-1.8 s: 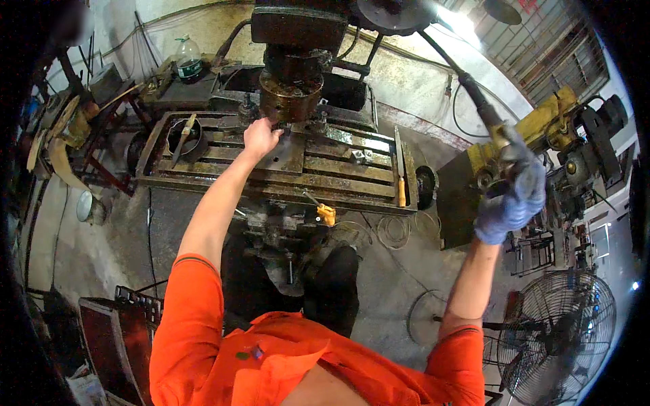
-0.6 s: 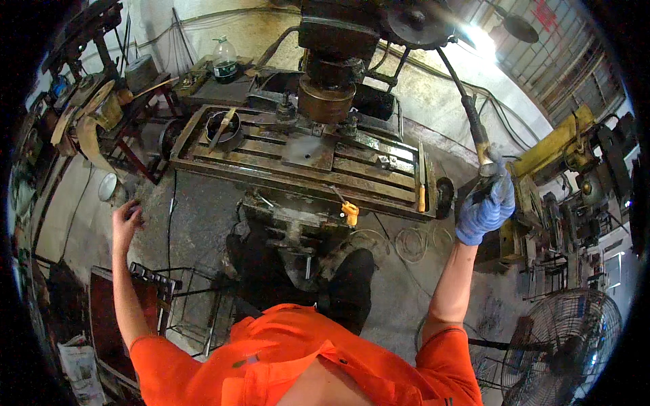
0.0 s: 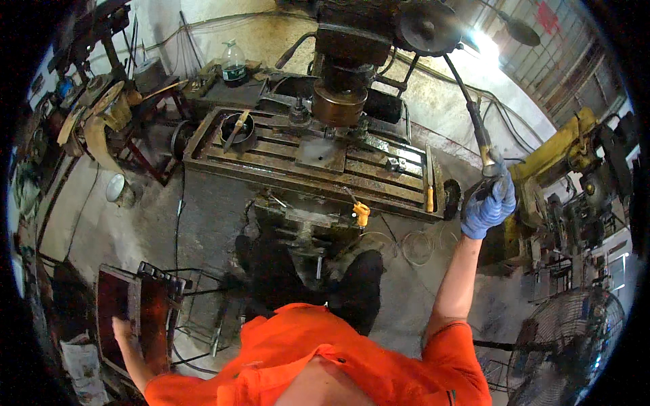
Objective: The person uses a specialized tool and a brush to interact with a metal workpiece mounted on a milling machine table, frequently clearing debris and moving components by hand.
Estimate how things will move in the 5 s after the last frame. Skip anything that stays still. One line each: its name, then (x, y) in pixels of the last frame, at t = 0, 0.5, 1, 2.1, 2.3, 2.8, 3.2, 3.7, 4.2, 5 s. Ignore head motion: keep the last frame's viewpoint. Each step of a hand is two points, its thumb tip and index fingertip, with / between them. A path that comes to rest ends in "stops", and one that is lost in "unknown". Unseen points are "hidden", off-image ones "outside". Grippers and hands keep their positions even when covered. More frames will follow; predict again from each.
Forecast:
yellow air blow gun: (361, 211) (361, 211) (361, 211) (359, 210) (361, 208) (356, 176) (348, 166) (330, 217) (388, 186) (359, 209)
long machine feed lever: (479, 128) (489, 123) (500, 105) (533, 61) stops
small metal block workpiece: hidden hidden hidden (96, 272) (118, 222) (200, 190) (198, 203) (245, 186) (313, 138) (327, 130)
left hand: (129, 322)/(125, 319) (142, 331)/(147, 331) (143, 336)/(141, 337) (90, 269)/(90, 261) (109, 222)/(112, 215) (199, 185)/(203, 180) (197, 191)/(200, 190) (260, 184)/(252, 192) (317, 145)/(308, 140) (327, 139)/(323, 131)
right hand: (503, 180)/(494, 161) (517, 169)/(513, 153) (552, 146)/(537, 132) (351, 220)/(354, 216) (349, 219)/(357, 216) (358, 194)/(372, 189) (351, 183)/(365, 185) (339, 238)/(351, 237) (383, 204)/(388, 205) (401, 223)/(405, 219)

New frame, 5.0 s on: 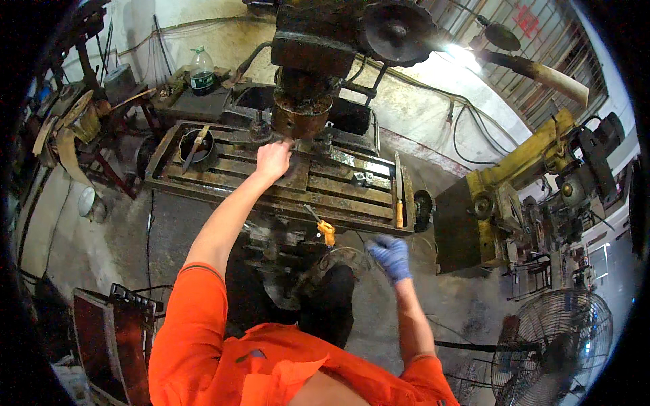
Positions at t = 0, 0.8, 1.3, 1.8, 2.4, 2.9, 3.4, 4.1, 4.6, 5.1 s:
long machine feed lever: (523, 66) (470, 124) (476, 120) (468, 132) (458, 141) (445, 163) (444, 150) (472, 140) (507, 124) (513, 103)
left hand: (291, 154)/(287, 145) (290, 152)/(279, 147) (287, 151)/(277, 146) (278, 152)/(275, 143) (196, 187)/(196, 179) (434, 365)/(432, 356) (451, 370)/(494, 367) (116, 370)/(114, 368) (124, 374)/(123, 375) (98, 364)/(100, 368)
right hand: (370, 242)/(374, 236) (527, 203)/(509, 180) (543, 175)/(515, 164) (516, 195)/(491, 183) (500, 202)/(482, 177) (480, 204)/(470, 207) (487, 194)/(482, 168) (514, 183)/(502, 172) (540, 149)/(543, 133) (380, 225)/(376, 229)

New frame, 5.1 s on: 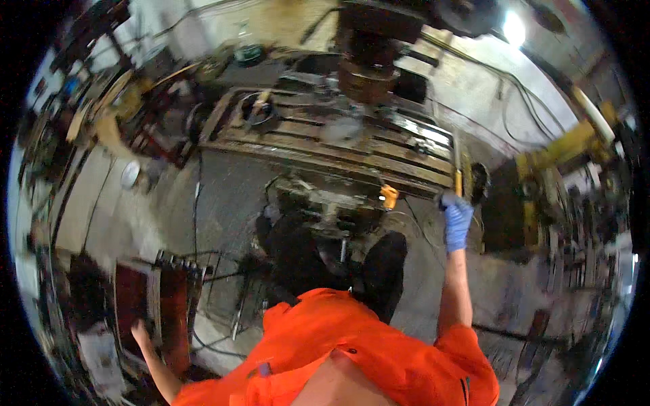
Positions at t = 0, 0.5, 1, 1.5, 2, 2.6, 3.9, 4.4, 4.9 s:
yellow air blow gun: (389, 195) (402, 193) (397, 176) (373, 154) (368, 208) (392, 186) (394, 196) stops
long machine feed lever: (579, 99) (579, 99) (579, 99) (579, 99) (579, 99) (579, 99) (545, 88) (531, 105) (529, 107)
small metal block workpiece: hidden (127, 250) (182, 199) (223, 194) (308, 172) (353, 121) (359, 111) (361, 111) (350, 108)
left hand: (140, 318)/(141, 323) (126, 247)/(129, 242) (177, 194)/(179, 193) (225, 181)/(228, 179) (314, 155)/(313, 161) (354, 131)/(347, 122) (358, 118)/(349, 114) (361, 115)/(347, 117) (352, 114)/(347, 104)
right hand: (446, 197)/(442, 201) (390, 199)/(395, 202) (398, 193)/(414, 191) (380, 172)/(393, 175) (371, 230)/(385, 223) (384, 194)/(391, 191) (588, 145)/(588, 137) (580, 179)/(561, 155) (574, 182)/(554, 164)

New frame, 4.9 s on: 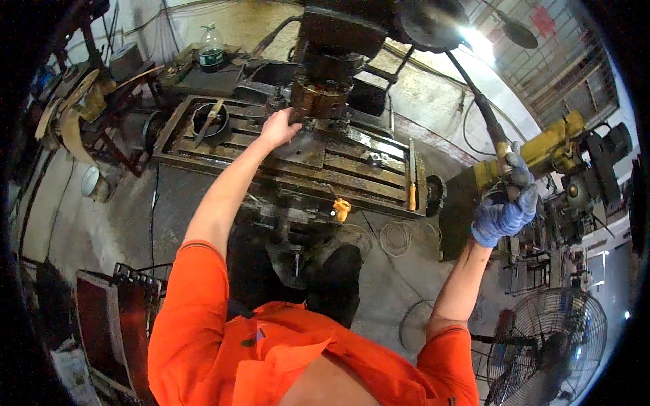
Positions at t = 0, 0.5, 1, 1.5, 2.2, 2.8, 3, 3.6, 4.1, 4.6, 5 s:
long machine feed lever: (491, 122) (495, 125) (496, 129) (488, 132) (474, 138) (481, 136) (482, 137) (495, 129) (539, 80) (543, 76) (545, 73)
flat oil brush: (208, 121) (212, 116) (291, 116) (298, 122) (212, 112) (211, 120) stops
small metal block workpiece: (299, 120) (311, 125) stops
small metal block workpiece: hidden hidden hidden hidden hidden hidden hidden hidden hidden (93, 235) (132, 208)
left hand: (300, 126)/(295, 116) (207, 137)/(203, 123) (284, 121)/(283, 115) (291, 129)/(291, 124) (204, 124)/(204, 111) (113, 204)/(109, 195) (89, 278)/(87, 278) (114, 343)/(120, 338) (105, 321)/(102, 324) (99, 239)/(94, 222) (136, 211)/(131, 196)
right hand: (532, 190)/(511, 174) (534, 187)/(516, 169) (534, 190)/(515, 171) (524, 193)/(503, 184) (498, 198)/(483, 182) (510, 198)/(496, 185) (522, 191)/(505, 178) (542, 174)/(533, 159) (584, 123)/(587, 115) (378, 210)/(376, 212) (337, 216)/(341, 216)

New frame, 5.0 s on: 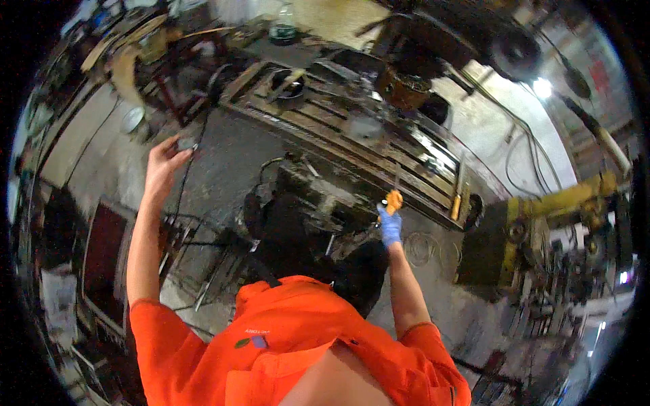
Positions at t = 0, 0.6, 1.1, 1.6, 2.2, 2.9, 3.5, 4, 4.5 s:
yellow air blow gun: (393, 200) (386, 155) (374, 192) (422, 181) (389, 200) stops
long machine feed lever: (584, 120) (584, 120) (584, 120) (584, 120) (584, 120) (583, 131) (544, 151) (535, 153) (526, 156)
small metal block workpiece: (188, 146) (209, 158) (289, 149) (367, 117) (380, 115) stops
left hand: (188, 152)/(185, 137) (209, 149)/(202, 149) (292, 150)/(277, 154) (359, 127)/(358, 119) (371, 122)/(372, 115) (372, 119)/(364, 110) (370, 118)/(364, 112) (328, 115)/(329, 107) (307, 120)/(308, 110)
right hand: (379, 207)/(381, 208) (383, 171)/(393, 176) (371, 214)/(386, 217) (410, 193)/(413, 192) (396, 219)/(402, 221) (629, 185)/(622, 162) (571, 225)/(552, 217) (558, 224)/(537, 218) (545, 225)/(523, 223)

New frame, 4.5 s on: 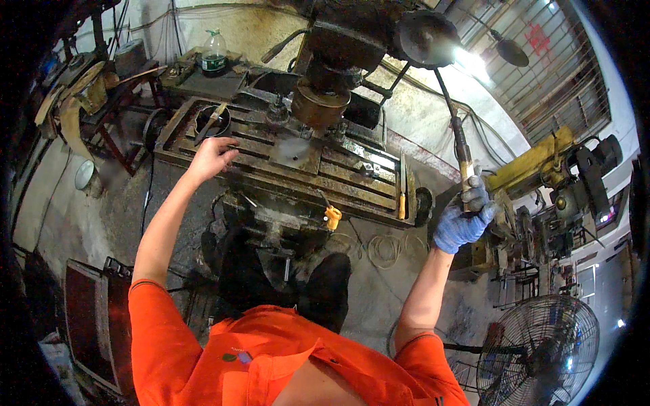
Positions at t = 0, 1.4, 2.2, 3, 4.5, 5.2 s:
yellow air blow gun: (332, 216) (332, 216) (332, 216) (376, 198) (342, 193) (331, 214)
long machine feed lever: (460, 142) (485, 131) (531, 83) stops
small metal block workpiece: hidden hidden hidden (164, 181) (298, 145) (306, 136)
left hand: (236, 153)/(236, 142) (105, 343)/(108, 341) (88, 315)/(90, 320) (160, 179)/(162, 167) (294, 149)/(298, 138) (303, 142)/(305, 135)
right hand: (495, 207)/(471, 210) (532, 178)/(515, 172) (482, 197)/(480, 189) (351, 209)/(370, 195) (342, 210)/(353, 214) (331, 224)/(339, 220)

